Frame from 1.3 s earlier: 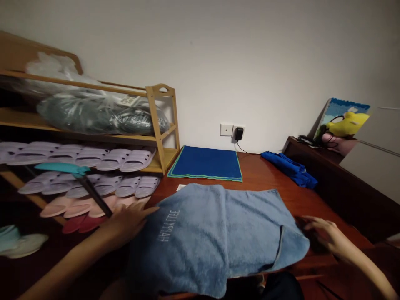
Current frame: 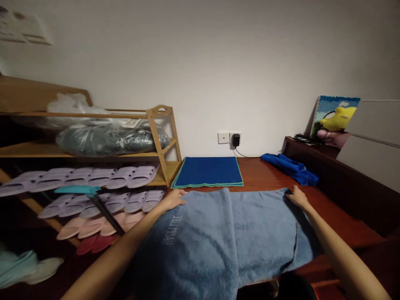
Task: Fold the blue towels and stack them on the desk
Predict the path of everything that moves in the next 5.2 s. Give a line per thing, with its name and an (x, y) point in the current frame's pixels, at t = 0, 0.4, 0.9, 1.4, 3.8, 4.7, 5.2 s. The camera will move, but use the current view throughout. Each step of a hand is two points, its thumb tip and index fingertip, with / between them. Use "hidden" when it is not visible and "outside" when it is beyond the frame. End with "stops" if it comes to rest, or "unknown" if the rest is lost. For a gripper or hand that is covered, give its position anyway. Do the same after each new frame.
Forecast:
light blue towel with white lettering: (228, 238) (226, 237) (225, 231) (229, 226) (231, 233) stops
left hand: (187, 203)/(186, 199) (178, 199)/(176, 194) (175, 189)/(173, 192) (177, 186)/(179, 180) (115, 276)/(131, 250) (152, 256)/(159, 232) (228, 186)/(227, 187)
right hand: (287, 194)/(289, 187) (289, 192)/(289, 192) (289, 186)/(288, 184) (286, 182)/(289, 180) unknown

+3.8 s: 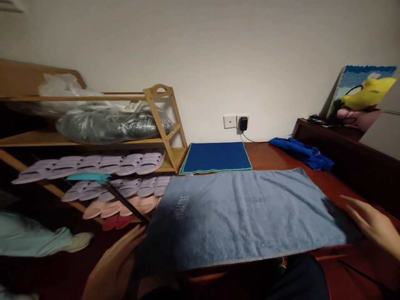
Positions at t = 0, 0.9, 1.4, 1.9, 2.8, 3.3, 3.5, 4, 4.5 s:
left hand: (135, 255)/(147, 234) (168, 237)/(172, 216) (237, 172)/(236, 172) (237, 176)/(235, 174) (236, 175)/(235, 175) (237, 174)/(239, 173) (245, 188)/(246, 177) (241, 183)/(240, 173) (241, 187)/(242, 176)

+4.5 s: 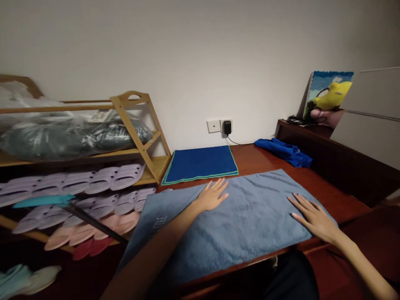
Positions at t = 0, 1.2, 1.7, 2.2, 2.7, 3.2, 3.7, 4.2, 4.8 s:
light blue towel with white lettering: (225, 221) (228, 219) (229, 220) (226, 217) (227, 217) (227, 217) (230, 217) (244, 215) (256, 214)
left hand: (227, 193)/(228, 181) (156, 185)/(154, 187) (165, 205)/(165, 193) (226, 187)/(231, 176) (235, 188)/(236, 179) (228, 174)/(227, 173) (229, 173)/(228, 174) (235, 162)/(235, 159) (239, 154)/(243, 148)
right hand: (294, 217)/(289, 198) (279, 162)/(280, 163) (273, 175)/(272, 168) (239, 261)/(232, 223) (246, 255)/(229, 237) (245, 256)/(235, 274) (248, 255)/(244, 277) (275, 259)/(278, 261) (334, 222)/(333, 215)

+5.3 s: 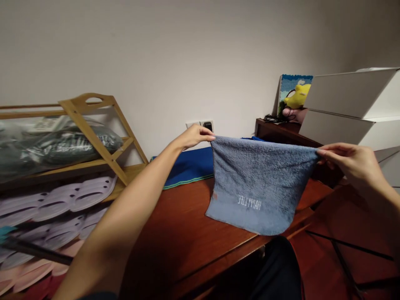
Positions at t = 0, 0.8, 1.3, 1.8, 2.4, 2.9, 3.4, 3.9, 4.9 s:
light blue towel with white lettering: (256, 182) (247, 146) (224, 191) (208, 237) (211, 214) (210, 207) (211, 209) (209, 211) (205, 211)
left hand: (216, 140)/(216, 139) (184, 104)/(182, 113) (100, 129)/(105, 146) (130, 178)/(134, 182) (169, 180)/(162, 189) (169, 176)/(169, 179) (198, 184)/(198, 174) (187, 184)/(186, 175) (172, 236)/(181, 218)
right hand: (316, 152)/(318, 151) (334, 108)/(332, 109) (338, 123)/(337, 123) (265, 157)/(265, 160) (232, 168)/(234, 170) (228, 165)/(229, 167) (207, 182)/(205, 173) (216, 177)/(216, 168) (228, 230)/(217, 210)

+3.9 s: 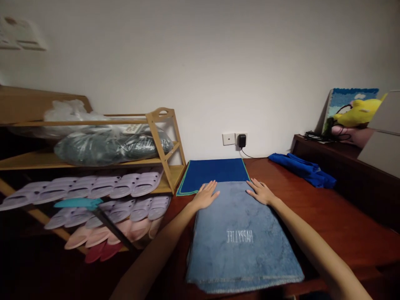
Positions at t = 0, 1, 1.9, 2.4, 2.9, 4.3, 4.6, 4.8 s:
left hand: (218, 193)/(217, 183) (205, 246)/(213, 228) (199, 281)/(200, 289) outside/(191, 278) outside/(205, 275) (211, 193)/(212, 184) (210, 191)/(210, 183) (207, 184)/(207, 180)
right hand: (247, 191)/(247, 182) (262, 260)/(250, 230) (277, 298)/(261, 260) outside/(282, 261) (297, 299)/(283, 272) (249, 193)/(250, 182) (258, 181)/(256, 179) (260, 184)/(259, 182)

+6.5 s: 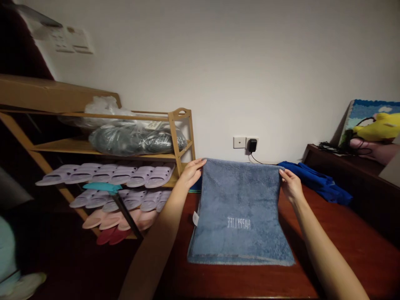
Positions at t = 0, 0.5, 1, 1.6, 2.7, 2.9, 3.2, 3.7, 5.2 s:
light blue towel with white lettering: (239, 212) (226, 199) (224, 183) (223, 172) (222, 182) stops
left hand: (207, 162)/(209, 161) (197, 155)/(196, 153) unknown
right hand: (280, 171)/(278, 171) (264, 163)/(263, 165) (257, 149)/(257, 150) (254, 139)/(255, 140) unknown

